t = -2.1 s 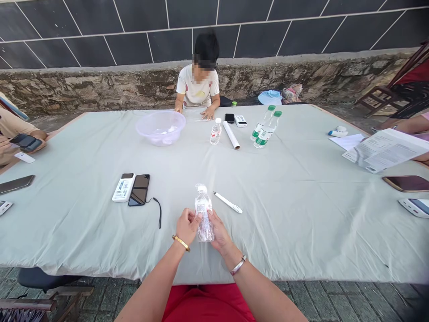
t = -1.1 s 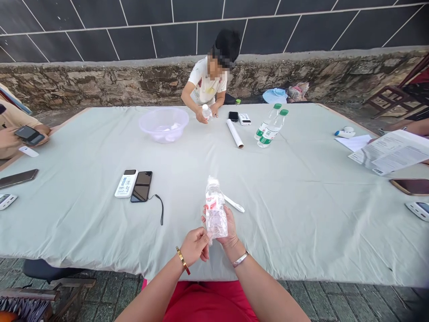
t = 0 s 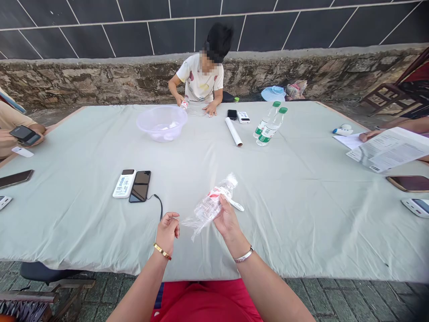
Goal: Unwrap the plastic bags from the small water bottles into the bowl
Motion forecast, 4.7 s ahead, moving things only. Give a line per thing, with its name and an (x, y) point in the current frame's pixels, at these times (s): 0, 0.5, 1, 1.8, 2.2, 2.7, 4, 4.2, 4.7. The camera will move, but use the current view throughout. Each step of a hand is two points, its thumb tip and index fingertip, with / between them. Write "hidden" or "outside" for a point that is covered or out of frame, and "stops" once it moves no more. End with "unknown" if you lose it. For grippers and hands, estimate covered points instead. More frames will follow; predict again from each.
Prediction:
small water bottle with red label: (216, 200) (215, 202) (203, 205) (207, 207) (200, 208) (205, 211) (221, 208) (220, 185) (217, 178)
clear plastic wrap: (206, 213) (207, 212) (201, 218) (201, 217) (198, 223) (201, 223) (175, 208) (172, 206) (166, 207)
left hand: (180, 219)/(178, 217) (195, 226)/(193, 234) (203, 216)/(198, 200) (189, 213)/(187, 222) (188, 199)/(185, 201) (193, 192)/(192, 204) unknown
right hand: (219, 195)/(219, 194) (213, 193)/(217, 195) (206, 195)/(207, 197) (214, 193)/(209, 200) (204, 198)/(199, 200) (212, 199)/(198, 207) (219, 203)/(217, 197) (213, 188)/(221, 181) (209, 180)/(220, 172)

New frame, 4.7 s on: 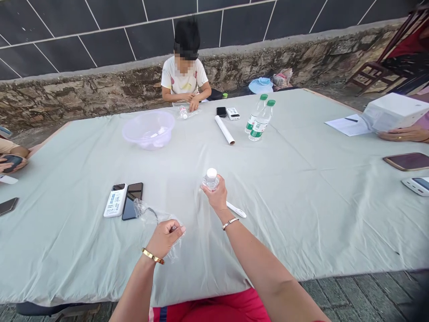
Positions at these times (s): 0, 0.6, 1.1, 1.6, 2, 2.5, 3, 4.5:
small water bottle with red label: (210, 182) (211, 182) (211, 182) (211, 182) (211, 182) (211, 182) (213, 183) (210, 130)
clear plastic wrap: (158, 224) (191, 266) (186, 228) (177, 235) (179, 220) (180, 206) (155, 149) (153, 132)
left hand: (185, 226)/(178, 236) (186, 231)/(180, 241) (174, 244)/(173, 247) (179, 212)/(175, 215) (185, 218)/(182, 218) (178, 199)/(176, 195) (153, 136)/(152, 137) (191, 223)/(196, 226)
right hand: (202, 185)/(214, 175) (196, 270)/(184, 266) (202, 214)/(202, 213) (179, 255)/(183, 255) (187, 214)/(184, 210) (186, 212)/(183, 199) (209, 191)/(219, 176) (201, 160)/(203, 155)

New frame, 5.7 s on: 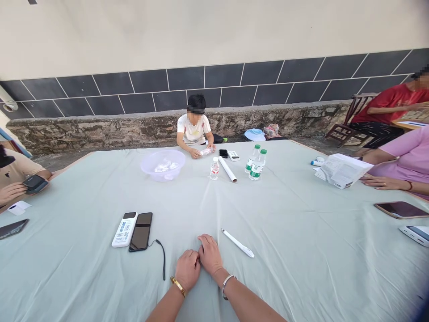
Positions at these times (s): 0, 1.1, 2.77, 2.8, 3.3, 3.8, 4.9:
small water bottle with red label: (206, 152) (206, 152) (189, 177) (188, 177) (192, 253) (197, 258) (194, 260)
clear plastic wrap: (206, 152) (206, 152) (186, 173) (186, 173) (178, 240) (196, 262) (195, 262)
white utility knife: (238, 243) (238, 243) (238, 243) (238, 243) (238, 243) (228, 239) (221, 241)
left hand: (194, 259)/(199, 261) (194, 259)/(198, 262) (196, 257)/(199, 261) (193, 254)/(197, 256) (194, 256)/(197, 253) (190, 250)/(197, 250) (185, 250)/(195, 250)

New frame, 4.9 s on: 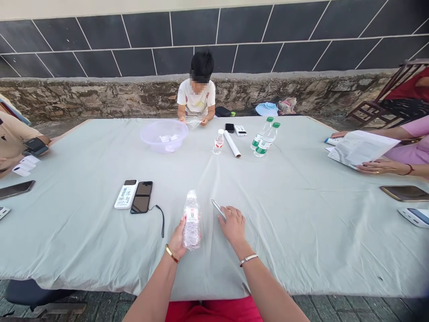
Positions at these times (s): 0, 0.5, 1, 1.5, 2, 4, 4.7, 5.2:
small water bottle with red label: (192, 222) (196, 223) (195, 222) (195, 222) (201, 213) (206, 214) (206, 187) (207, 187)
clear plastic wrap: (192, 222) (195, 221) (194, 217) (188, 218) (193, 209) (171, 215) (178, 196) (212, 238)
left hand: (184, 214)/(194, 216) (191, 220)/(194, 227) (188, 216)/(187, 226) (173, 213)/(178, 224) (186, 218)/(184, 229) (143, 205)/(140, 215) (180, 212)/(175, 223) (197, 227)/(187, 238)
right hand: (219, 215)/(217, 208) (200, 215)/(195, 217) (194, 220)/(202, 212) (198, 214)/(198, 213) (205, 207)/(205, 206) (206, 215)/(207, 204) (201, 195)/(212, 182) (199, 229)/(178, 250)

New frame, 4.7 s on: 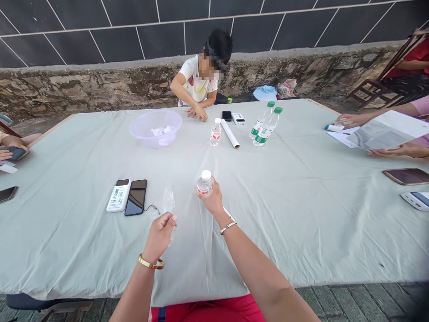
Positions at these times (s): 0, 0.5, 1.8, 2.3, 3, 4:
clear plastic wrap: (168, 207) (194, 272) (186, 229) (185, 233) (183, 217) (162, 152)
left hand: (176, 215)/(172, 226) (195, 236)/(184, 246) (181, 214)/(182, 223) (191, 224)/(183, 233) (182, 210)/(180, 210) (156, 149)/(165, 153)
right hand: (200, 192)/(211, 177) (197, 236)/(176, 257) (194, 225)/(195, 229) (185, 237)/(186, 229) (192, 220)/(190, 213) (198, 232)/(191, 231)

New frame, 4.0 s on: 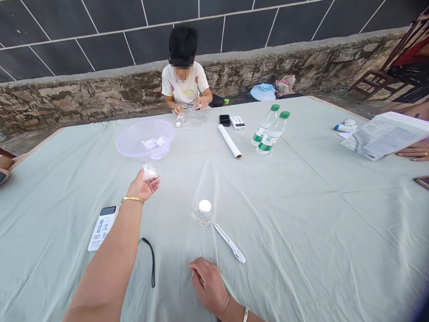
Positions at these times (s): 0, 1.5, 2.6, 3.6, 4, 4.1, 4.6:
small water bottle with red label: (204, 212) (204, 208) (206, 145) stops
clear plastic wrap: (149, 173) (139, 147) hidden hidden hidden hidden hidden
white utility knife: (230, 243) (230, 243) (230, 243) (231, 279) (254, 320) outside outside
left hand: (143, 169)/(153, 173) (181, 226)/(181, 226) (191, 246)/(197, 250) (199, 282)/(193, 254) unknown
right hand: (197, 271)/(188, 271) (198, 216)/(205, 202) (207, 161)/(213, 156) (243, 260)/(236, 241) (259, 264)/(253, 245) (261, 266)/(257, 247) (268, 269)/(270, 251)

